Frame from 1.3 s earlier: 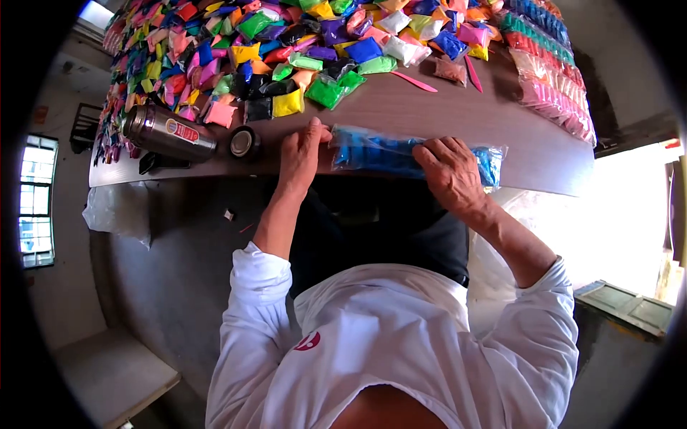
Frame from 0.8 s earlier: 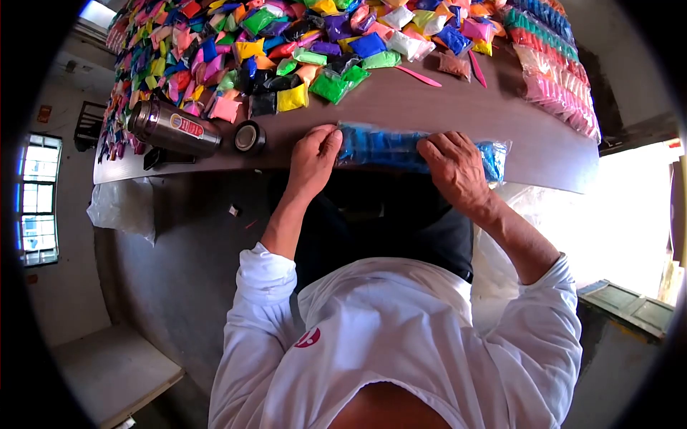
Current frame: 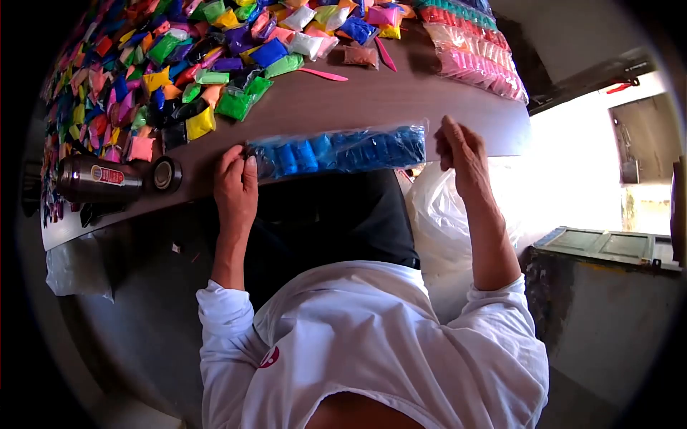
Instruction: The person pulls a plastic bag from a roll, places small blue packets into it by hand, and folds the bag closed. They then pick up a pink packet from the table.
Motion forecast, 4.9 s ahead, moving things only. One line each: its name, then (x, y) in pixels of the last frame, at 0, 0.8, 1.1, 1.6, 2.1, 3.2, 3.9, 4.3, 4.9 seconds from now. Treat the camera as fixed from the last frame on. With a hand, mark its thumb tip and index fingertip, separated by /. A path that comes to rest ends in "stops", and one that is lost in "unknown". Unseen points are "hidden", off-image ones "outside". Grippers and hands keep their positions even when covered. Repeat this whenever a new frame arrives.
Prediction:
clear plastic bag of blue packets: (337, 151) (335, 151) (337, 151) (338, 151) (331, 151) (336, 151) (393, 133) (394, 121) (393, 84)
left hand: (251, 159)/(247, 157) (251, 159)/(246, 155) (251, 158)/(247, 156) (251, 160)/(248, 157) (252, 161)/(247, 154) (251, 163)/(246, 156) (313, 135)/(309, 141) (309, 136)/(307, 146) (298, 139)/(298, 149)
right hand: (449, 117)/(437, 138) (424, 137)/(424, 138) (425, 138)/(422, 138) (441, 143)/(446, 127) (392, 165)/(396, 141) (411, 162)/(411, 138) (467, 127)/(466, 120) (468, 114)/(463, 112) (386, 94)/(391, 55)

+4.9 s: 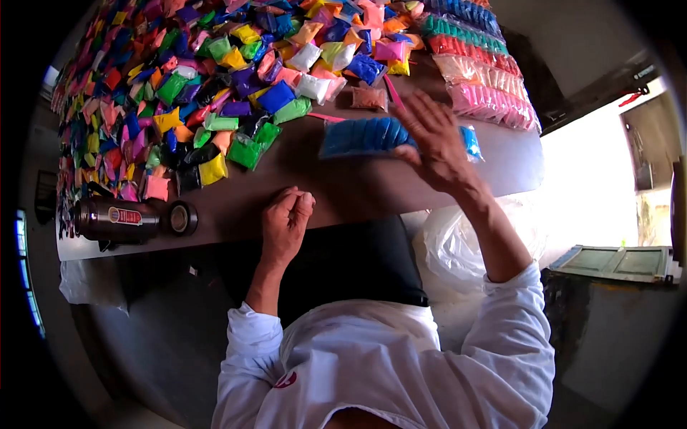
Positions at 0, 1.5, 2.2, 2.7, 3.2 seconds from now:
clear plastic bag of blue packets: (400, 137) (399, 166) (434, 159) (501, 65) (465, 15)
right hand: (393, 149)/(397, 105) (418, 187)/(422, 137) (424, 177)/(421, 137) (508, 82)/(511, 60) (472, 27)/(478, 12)

